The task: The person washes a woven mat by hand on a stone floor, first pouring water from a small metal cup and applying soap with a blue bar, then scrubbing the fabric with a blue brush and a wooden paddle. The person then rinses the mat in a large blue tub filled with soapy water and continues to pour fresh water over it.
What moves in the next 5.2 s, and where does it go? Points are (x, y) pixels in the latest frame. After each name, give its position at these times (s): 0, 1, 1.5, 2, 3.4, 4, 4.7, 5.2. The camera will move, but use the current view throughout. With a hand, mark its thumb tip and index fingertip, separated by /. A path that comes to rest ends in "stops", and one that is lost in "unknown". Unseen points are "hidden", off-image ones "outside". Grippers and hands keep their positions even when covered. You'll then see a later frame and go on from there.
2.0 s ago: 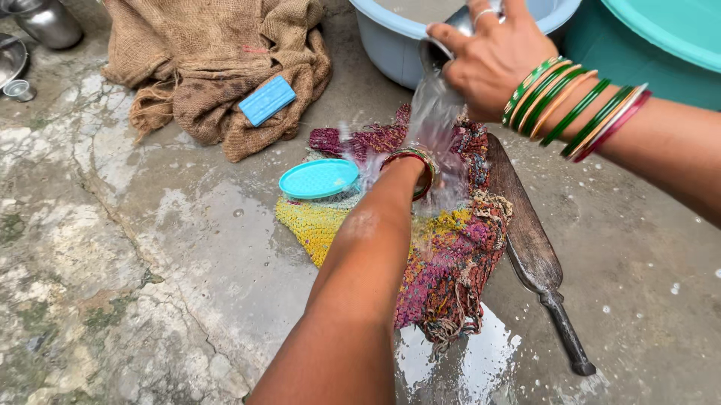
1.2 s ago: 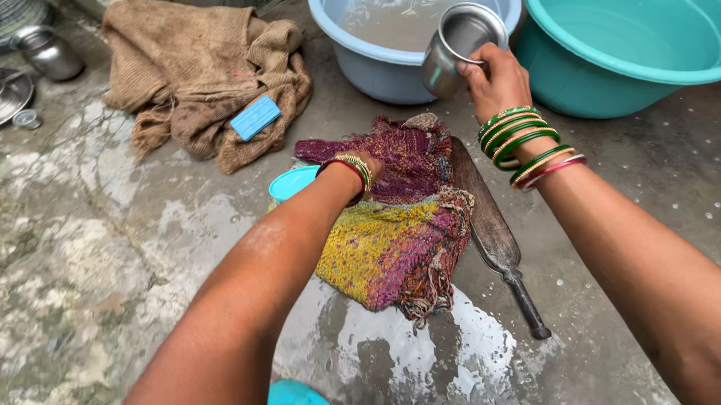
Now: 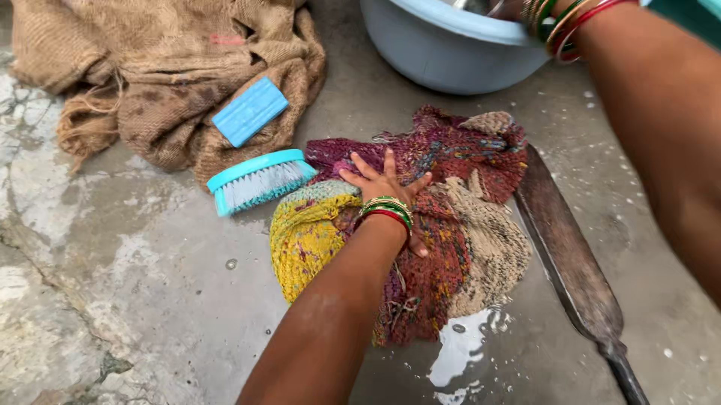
small steel cup: (473, 6) (543, 64) (425, 153) (175, 238) (178, 245) stops
multicolored woven mat: (408, 219) (414, 223) (417, 250) (410, 234) (421, 241) (419, 223) (426, 249) (434, 208)
blue soap bar: (250, 111) (250, 111) (250, 111) (250, 111) (250, 111) (250, 111) (250, 111) (251, 136)
left hand: (426, 263)/(428, 176) (475, 192)/(458, 145) (420, 203)/(403, 156) (217, 257)/(179, 247) (411, 148)/(402, 143) (415, 295)/(410, 225) (380, 305)/(376, 224) (385, 295)/(379, 225)
right hand: (504, 20)/(513, 11) (535, 135)/(502, 88) (452, 174)/(470, 114) (342, 294)/(371, 268) (473, 181)/(499, 171) (462, 239)/(493, 221) (412, 215)/(417, 209) (265, 119)/(245, 106)

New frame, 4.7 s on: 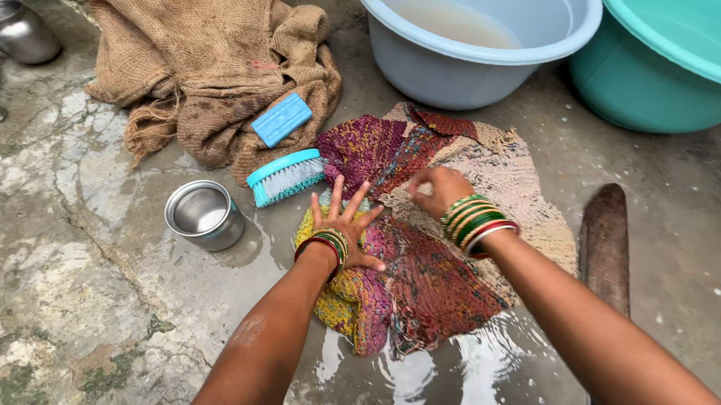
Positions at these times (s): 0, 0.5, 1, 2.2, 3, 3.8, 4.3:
multicolored woven mat: (422, 225) (430, 191) (425, 212) (430, 230) (417, 228) (412, 219) (411, 216)
turquoise scrub brush: (286, 177) (286, 177) (286, 177) (286, 177) (428, 230) (433, 194) (456, 175)
blue soap bar: (282, 119) (271, 130) (416, 213) (329, 111) (281, 117) stops
left hand: (381, 274)/(378, 206) (386, 267)/(381, 209) (391, 261)/(387, 209) (392, 297)/(368, 242) (413, 263)/(367, 219) (406, 314)/(398, 220) (410, 309)/(400, 215)
right hand: (411, 197)/(415, 193) (283, 117)/(266, 105) (401, 230)/(431, 194) (332, 126)/(348, 119) (415, 252)/(420, 236) (426, 204)/(417, 178) (437, 185)/(433, 159)

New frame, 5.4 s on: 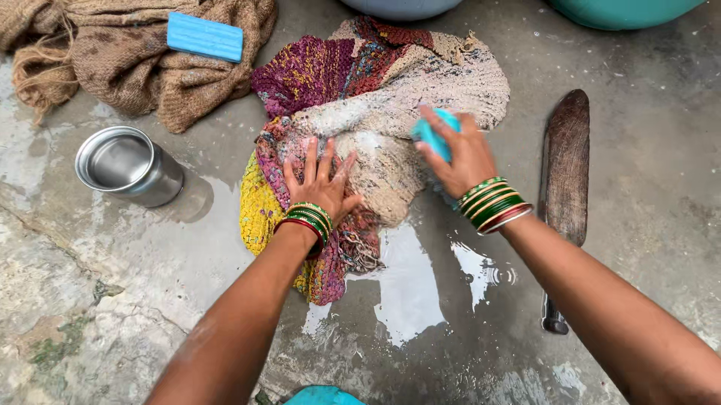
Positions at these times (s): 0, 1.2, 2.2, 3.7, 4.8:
turquoise scrub brush: (439, 141) (398, 195) (488, 121) (449, 126) (435, 192)
left hand: (361, 201)/(354, 152) (365, 254)/(365, 153) (364, 256)/(392, 165) (380, 265)/(355, 171) (347, 231)/(347, 206)
right hand: (426, 144)/(431, 105) (383, 210)/(366, 179) (479, 127)/(484, 100) (415, 131)/(415, 95) (405, 198)/(413, 156)

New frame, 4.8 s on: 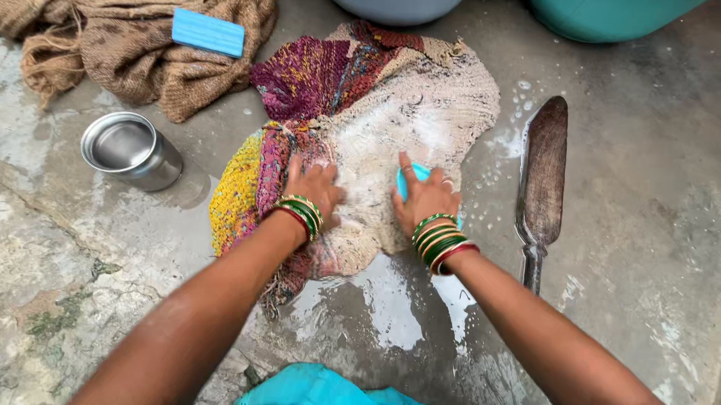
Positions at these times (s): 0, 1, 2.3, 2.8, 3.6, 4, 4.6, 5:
multicolored woven mat: (351, 152) (348, 151) (359, 147) (351, 151) (350, 154) (353, 160) (323, 159) (329, 159)
turquoise scrub brush: (422, 189) (399, 221) (446, 126) (393, 172) (419, 126) (490, 106) (411, 138) (437, 113)
left hand: (338, 220)/(339, 197) (383, 254)/(365, 160) (369, 247)/(367, 153) (390, 222)/(358, 144) (384, 228)/(370, 155) (391, 217)/(371, 157) (398, 187)/(380, 126) (411, 246)/(383, 159)
right hand: (394, 191)/(404, 153) (382, 198)/(379, 162) (421, 131)/(427, 96) (367, 182)/(361, 144) (402, 137)/(405, 103) (468, 103)/(487, 76) (393, 146)/(398, 106) (407, 117)/(404, 78)

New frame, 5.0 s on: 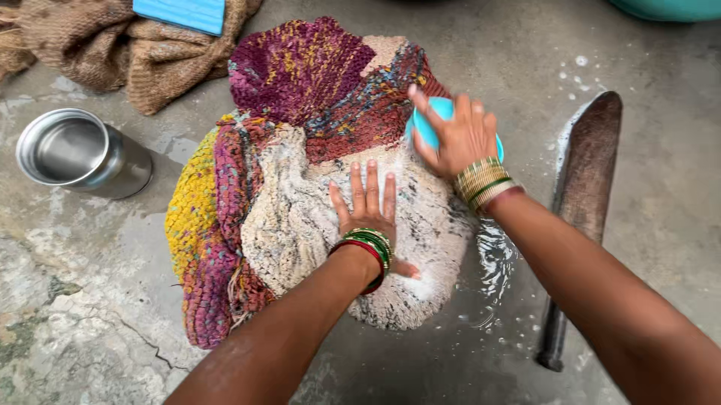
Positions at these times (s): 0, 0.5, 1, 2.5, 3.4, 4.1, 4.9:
multicolored woven mat: (321, 178) (318, 173) (328, 194) (315, 204) (326, 236) (361, 210) (364, 195)
turquoise scrub brush: (451, 130) (450, 104) (459, 130) (421, 93) (382, 204) (413, 153) (426, 104)
left hand: (411, 283)/(383, 179) (407, 274)/(379, 166) (418, 278)/(385, 173) (415, 266)/(381, 166) (276, 176)/(268, 142) (402, 232)/(392, 171) (396, 253)/(357, 160)
right hand: (415, 133)/(414, 87) (412, 104)/(419, 52) (422, 122)/(433, 78) (383, 81)/(395, 45) (338, 196)/(338, 159) (393, 155)/(410, 109) (389, 100)/(409, 61)

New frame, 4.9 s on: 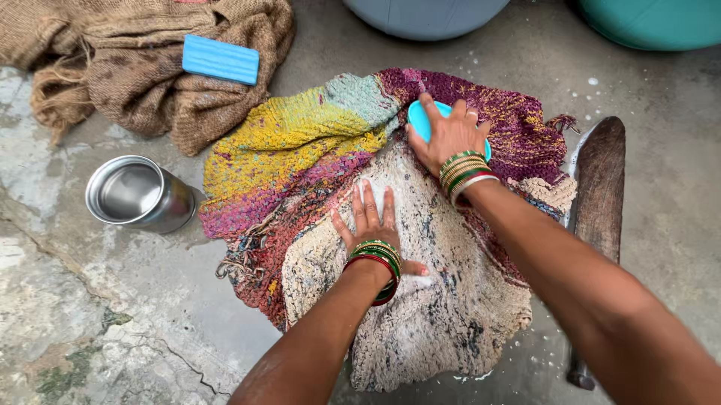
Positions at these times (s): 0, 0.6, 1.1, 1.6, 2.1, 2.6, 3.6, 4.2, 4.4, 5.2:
multicolored woven mat: (389, 219) (384, 198) (377, 203) (388, 209) (408, 222) (427, 187) (411, 178) (424, 202) (414, 185) (429, 223)
turquoise scrub brush: (445, 128) (453, 227) (447, 181) (461, 133) (477, 191) (424, 189) (289, 192) (326, 149) (384, 199) (434, 202)
left hand: (424, 276)/(380, 185) (413, 273)/(385, 170) (421, 281)/(382, 178) (426, 281)/(387, 179) (377, 214)/(356, 140) (266, 94)/(276, 85) (379, 282)/(407, 246) (383, 292)/(408, 253) (386, 283)/(416, 250) (406, 291)/(401, 256)
right hand: (408, 128)/(426, 90) (423, 235)/(414, 189) (432, 200)/(429, 158) (440, 135)/(452, 103) (451, 201)/(466, 161) (403, 201)/(417, 158) (275, 221)/(252, 182) (300, 175)/(297, 138) (372, 222)/(359, 179) (408, 198)/(421, 161)

